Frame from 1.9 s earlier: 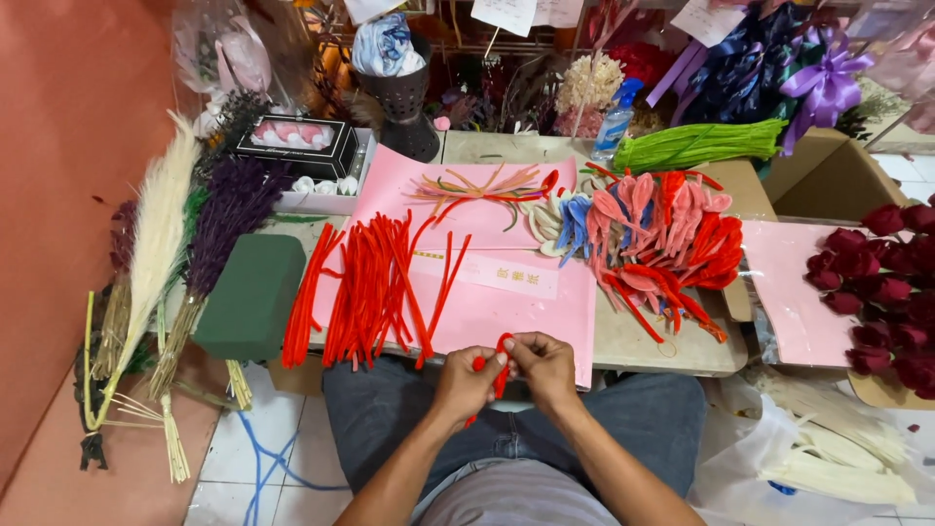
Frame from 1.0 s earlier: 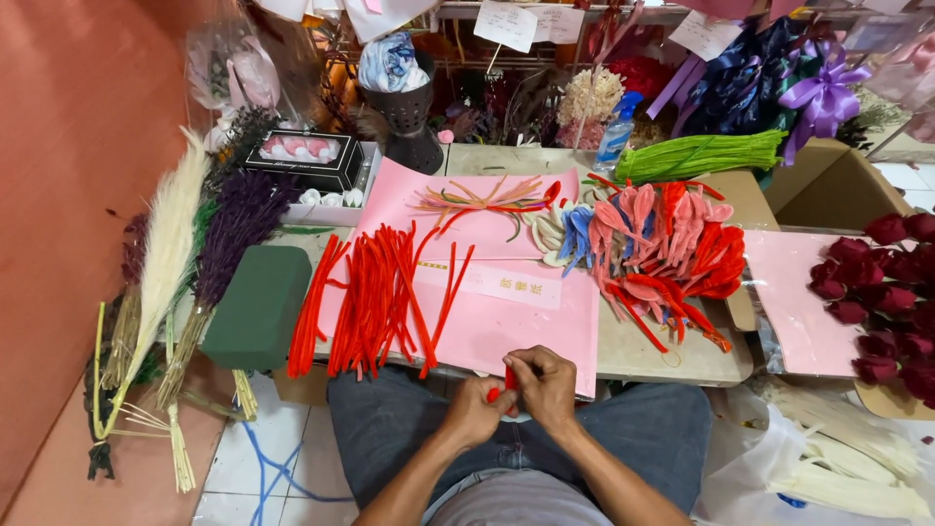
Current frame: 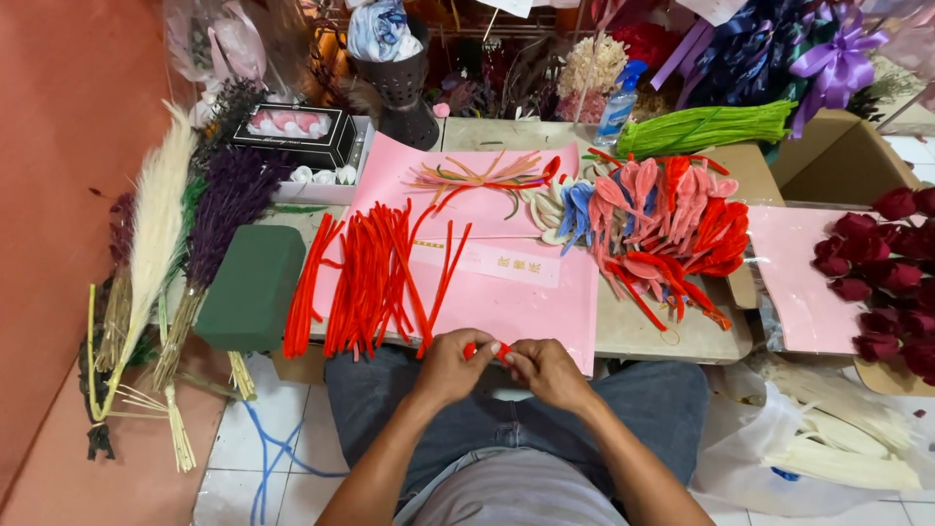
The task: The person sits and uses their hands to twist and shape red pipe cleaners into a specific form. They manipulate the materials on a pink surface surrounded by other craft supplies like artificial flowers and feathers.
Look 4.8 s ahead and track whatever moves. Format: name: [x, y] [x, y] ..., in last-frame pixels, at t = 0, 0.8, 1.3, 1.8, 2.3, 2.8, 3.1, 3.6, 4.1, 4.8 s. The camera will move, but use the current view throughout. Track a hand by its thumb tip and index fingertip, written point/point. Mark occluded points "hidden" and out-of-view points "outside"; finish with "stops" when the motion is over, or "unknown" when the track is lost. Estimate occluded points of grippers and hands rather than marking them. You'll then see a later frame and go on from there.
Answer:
folded red pipe cleaner piece: [498, 351] [494, 367] [508, 380] [501, 355] [514, 356] [503, 353] [476, 330] [438, 303] [439, 285] [495, 335]
long red pipe cleaner: [449, 276] [449, 276] [449, 276] [449, 276] [449, 276] [449, 276] [449, 276] [449, 276] [440, 266] [506, 283]
long red pipe cleaner: [441, 285] [441, 285] [441, 285] [441, 285] [441, 285] [441, 285] [441, 285] [441, 285] [433, 254] [502, 288]
left hand: [494, 351]/[495, 349] [497, 366]/[494, 371] [507, 373]/[494, 382] [499, 361]/[499, 352] [507, 364]/[507, 349] [503, 364]/[502, 354] [479, 329]/[477, 324] [433, 298]/[433, 303] [440, 276]/[439, 276] [503, 323]/[495, 321]
right hand: [514, 358]/[505, 368] [513, 376]/[515, 385] [519, 384]/[508, 398] [518, 363]/[512, 359] [523, 365]/[515, 362] [517, 364]/[507, 363] [520, 364]/[514, 339] [537, 372]/[533, 362] [524, 374]/[520, 363] [494, 347]/[494, 345]

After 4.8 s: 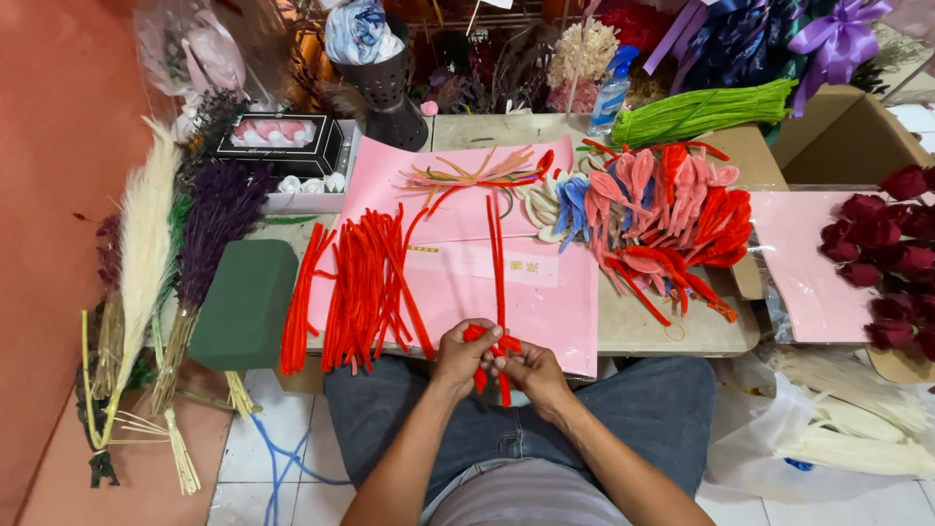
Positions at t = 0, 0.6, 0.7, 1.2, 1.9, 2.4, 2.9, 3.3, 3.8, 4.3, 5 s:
folded red pipe cleaner piece: [494, 343] [483, 363] [479, 367] [438, 381] [475, 376] [499, 345] [513, 365] [504, 375] [501, 391] [461, 337] [500, 364]
long red pipe cleaner: [501, 292] [463, 322] [483, 323] [551, 273] [556, 353] [565, 358] [546, 364] [543, 363] [536, 370] [528, 409] [506, 356]
long red pipe cleaner: [497, 298] [458, 330] [462, 332] [413, 347] [404, 297] stops
left hand: [501, 331]/[494, 328] [478, 354]/[481, 340] [475, 356]/[479, 342] [439, 373]/[443, 357] [481, 376]/[481, 358] [491, 350]/[490, 344] [504, 364]/[507, 358] [502, 380]/[503, 376] [496, 392]/[500, 391] [452, 344]/[453, 332] [502, 362]/[500, 353]
right hand: [493, 357]/[493, 354] [506, 378]/[500, 373] [514, 369]/[511, 363] [548, 296]/[550, 286] [541, 324]/[527, 327] [530, 359]/[523, 353] [516, 366]/[511, 372] [518, 373]/[512, 372] [512, 395]/[509, 395] [538, 424]/[502, 397] [523, 366]/[513, 376]

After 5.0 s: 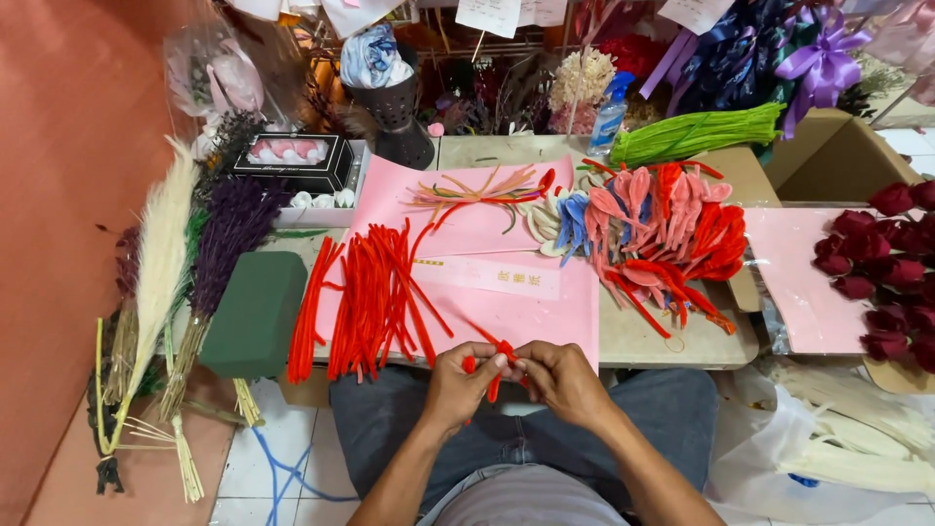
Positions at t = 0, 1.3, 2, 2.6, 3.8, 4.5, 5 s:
folded red pipe cleaner piece: [500, 364] [510, 403] [491, 408] [498, 395] [501, 369] [509, 378] [503, 384]
long red pipe cleaner: [504, 349] [504, 371] [488, 378] [489, 378] [495, 337] [494, 346] [494, 362]
left hand: [501, 363]/[499, 355] [514, 401]/[514, 417] [477, 319]/[504, 315] [483, 362]/[486, 351] [496, 344]/[497, 334] [496, 356]/[500, 358] [497, 378]/[485, 399]
right hand: [521, 364]/[512, 373] [516, 374]/[512, 379] [502, 382]/[498, 385] [509, 384]/[505, 384] [512, 355]/[509, 358] [518, 362]/[515, 363] [509, 373]/[507, 368]

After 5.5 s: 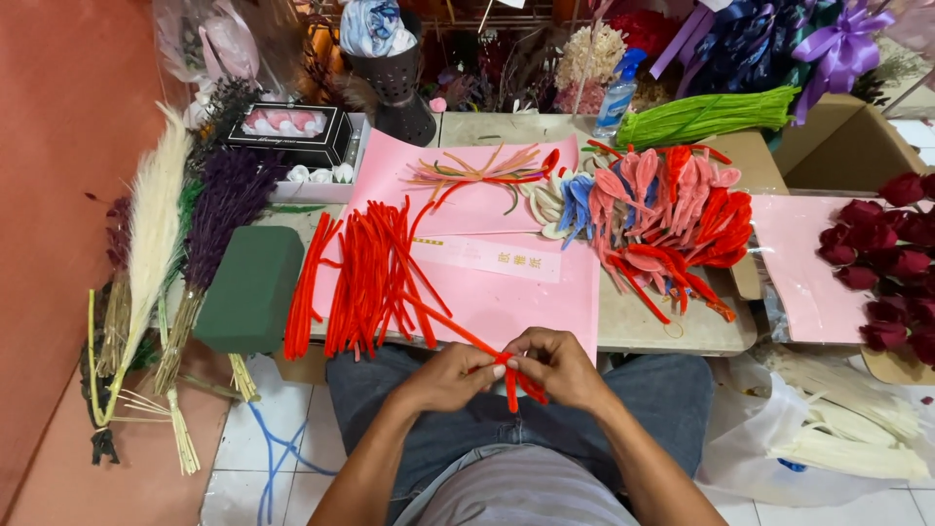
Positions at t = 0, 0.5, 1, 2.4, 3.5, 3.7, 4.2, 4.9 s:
folded red pipe cleaner piece: [513, 378] [513, 377] [507, 371] [491, 361] [480, 402] [479, 400] [511, 378] [501, 366]
long red pipe cleaner: [498, 357] [500, 351] [498, 348] [493, 328] [492, 346] [499, 343] [531, 317] [528, 330]
left hand: [498, 376]/[483, 395] [504, 352]/[511, 356] [504, 353]/[508, 352] [492, 331]/[494, 329] [508, 386]/[499, 400] [507, 390]/[498, 404] [512, 354]/[521, 361] [514, 357]/[524, 357]
right hand: [512, 369]/[509, 363] [511, 357]/[511, 362] [514, 354]/[511, 352] [509, 320]/[503, 331] [492, 323]/[472, 329] [502, 320]/[488, 328] [546, 295]/[530, 286] [534, 314]/[504, 325]

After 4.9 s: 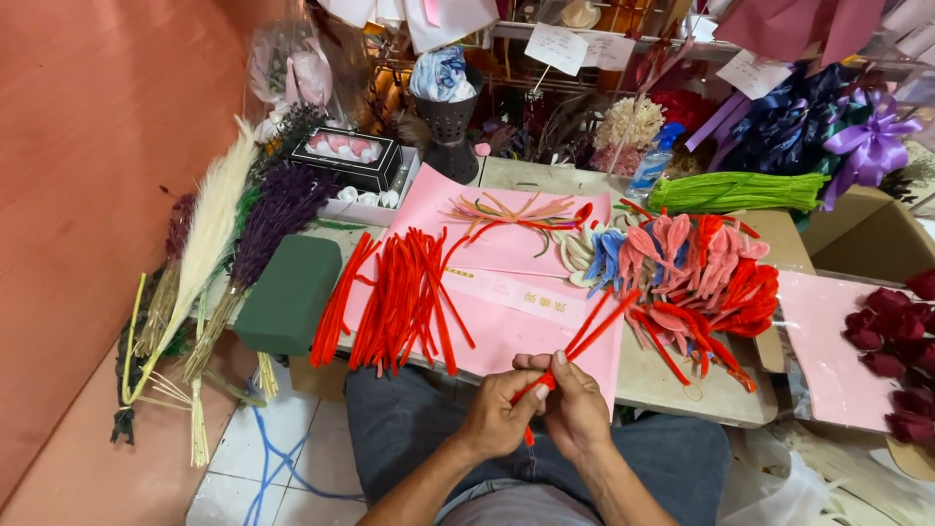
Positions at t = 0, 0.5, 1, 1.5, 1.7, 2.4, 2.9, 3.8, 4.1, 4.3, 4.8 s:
folded red pipe cleaner piece: [526, 400] [521, 397] [513, 396] [493, 393] [495, 400] [499, 395] [506, 389] [518, 402] [512, 383] [531, 404] [533, 420]
long red pipe cleaner: [555, 368] [552, 368] [544, 367] [524, 373] [530, 384] [533, 384] [534, 386] [538, 377] [523, 350] [549, 363] [541, 376]
left hand: [541, 393]/[550, 394] [536, 386]/[541, 395] [527, 386]/[527, 398] [512, 386]/[520, 385] [515, 396]/[521, 400] [515, 394]/[510, 405] [517, 387]/[522, 388] [528, 394]/[535, 406] [517, 368]/[525, 369] [538, 394]/[546, 399] [533, 399]/[538, 404]
right hand: [562, 354]/[532, 361] [555, 357]/[526, 362] [548, 366]/[527, 362] [538, 388]/[531, 365] [534, 398]/[527, 383] [532, 394]/[535, 376] [540, 393]/[537, 403] [583, 299]/[583, 302] [560, 362]/[547, 354] [547, 355]/[521, 371] [611, 306]/[589, 295]

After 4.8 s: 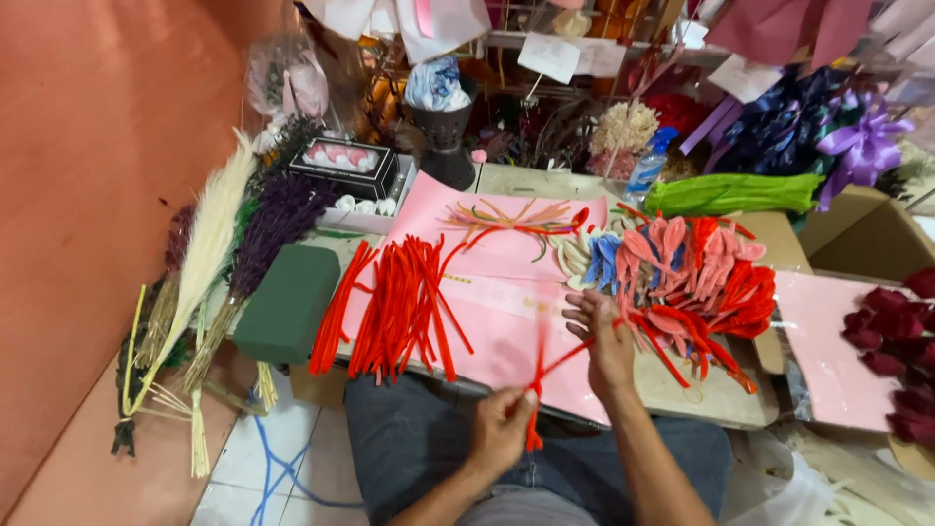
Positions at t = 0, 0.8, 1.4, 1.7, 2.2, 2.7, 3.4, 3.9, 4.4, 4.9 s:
folded red pipe cleaner piece: [532, 419] [519, 393] [525, 396] [518, 396] [516, 389] [516, 390] [512, 386] [520, 392] stops
long red pipe cleaner: [539, 376] [515, 358] [519, 362] [518, 361] [516, 355] [521, 359] [525, 354] [525, 356] [527, 356] [530, 367]
left hand: [531, 399]/[537, 404] [510, 381]/[511, 374] [508, 382]/[515, 379] [510, 383]/[515, 379] [516, 396]/[523, 384] [515, 394]/[517, 390] [525, 404]/[519, 403] [518, 397]/[516, 389] [514, 393]/[517, 395] [511, 400]/[513, 398]
right hand: [607, 303]/[585, 293] [524, 387]/[526, 383] [527, 389]/[530, 387] [522, 389]/[526, 387] [520, 383]/[523, 382] [521, 393]/[528, 389] [525, 370]/[524, 374] [525, 380]/[527, 375] [523, 382]/[528, 376] [532, 394]/[533, 387]

